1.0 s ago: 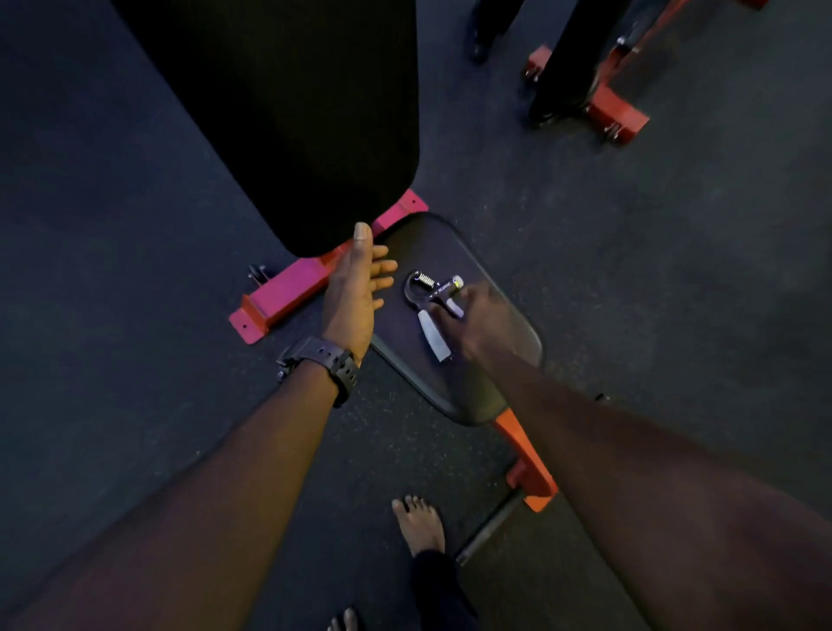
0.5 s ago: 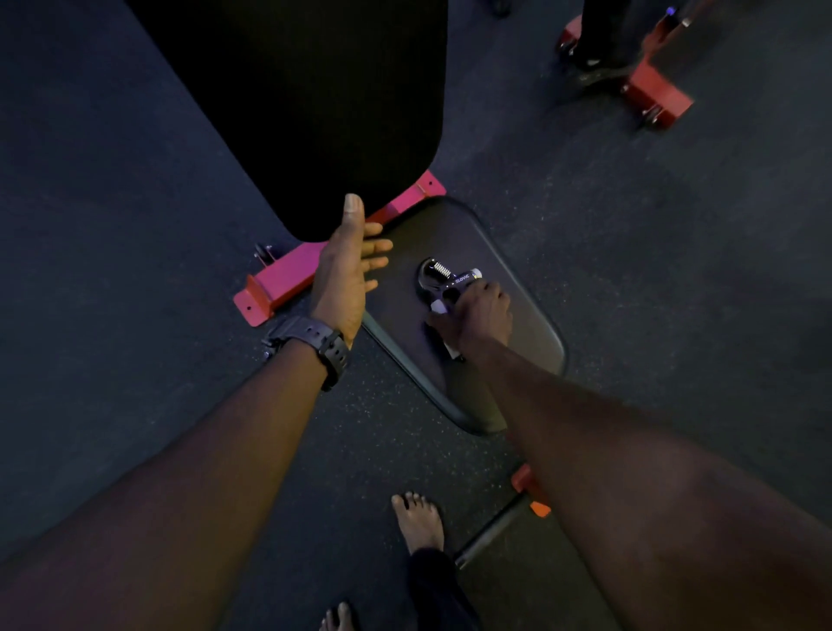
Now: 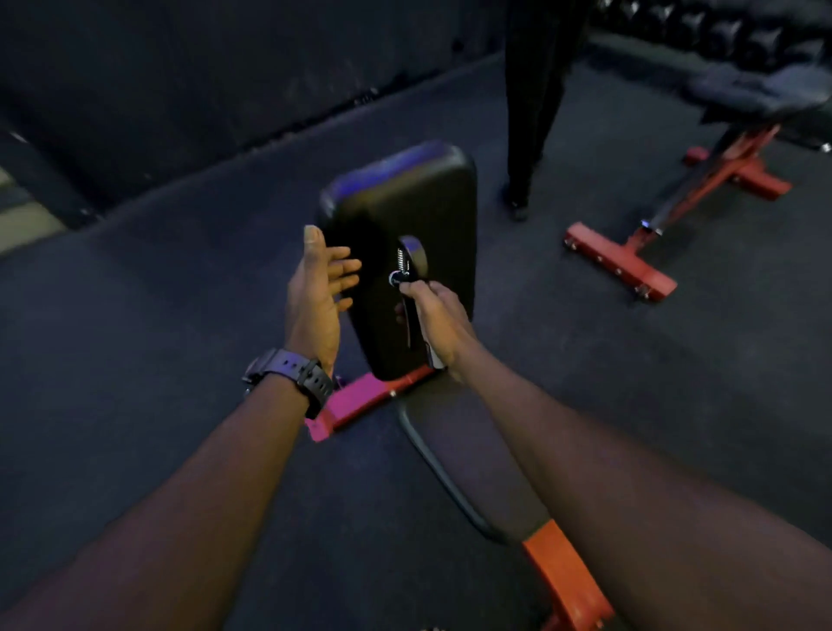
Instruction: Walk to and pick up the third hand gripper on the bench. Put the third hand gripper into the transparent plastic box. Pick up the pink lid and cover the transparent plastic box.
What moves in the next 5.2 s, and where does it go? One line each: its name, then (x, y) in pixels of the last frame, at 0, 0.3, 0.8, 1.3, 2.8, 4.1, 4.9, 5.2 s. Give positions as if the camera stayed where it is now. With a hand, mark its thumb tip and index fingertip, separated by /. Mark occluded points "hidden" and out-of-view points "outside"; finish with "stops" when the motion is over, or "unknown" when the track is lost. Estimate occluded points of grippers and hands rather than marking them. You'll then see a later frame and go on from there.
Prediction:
black and grey hand gripper: (415, 293) outside hidden hidden hidden hidden hidden hidden
right hand: (391, 280)/(387, 297) outside unknown

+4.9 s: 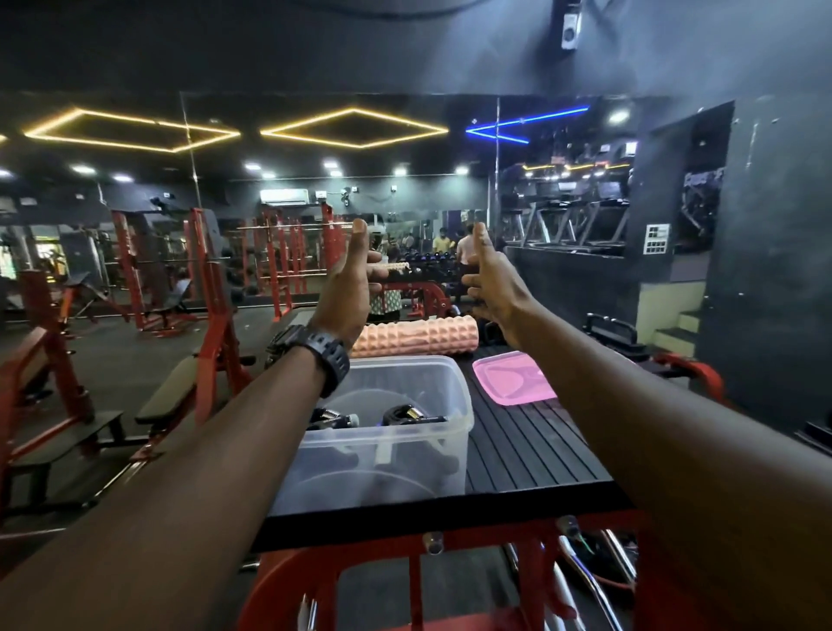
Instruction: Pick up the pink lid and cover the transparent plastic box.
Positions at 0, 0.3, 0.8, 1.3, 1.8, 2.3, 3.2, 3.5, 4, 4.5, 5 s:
pink plastic lid: (519, 377) (519, 377) (545, 374) (546, 329) (405, 252) (371, 321) (364, 363) (366, 372) (363, 375) (367, 378) (369, 382)
left hand: (353, 226)/(383, 248) (510, 224)/(525, 247) (503, 344)/(485, 368) (491, 294)/(488, 316) (281, 203)/(298, 246) (273, 322)/(279, 348) (272, 372)/(276, 390) (272, 394)/(268, 405) (235, 390)/(244, 401) (306, 349)/(296, 360) (318, 355)/(311, 338)
right hand: (478, 224)/(471, 249) (588, 250)/(569, 289) (628, 347)/(625, 360) (638, 330)/(622, 325) (503, 262)/(489, 257) (458, 264)/(439, 285) (432, 367)/(425, 375) (431, 387)/(426, 388) (423, 389)/(450, 362) (391, 362)/(427, 350) (356, 390)/(398, 357)

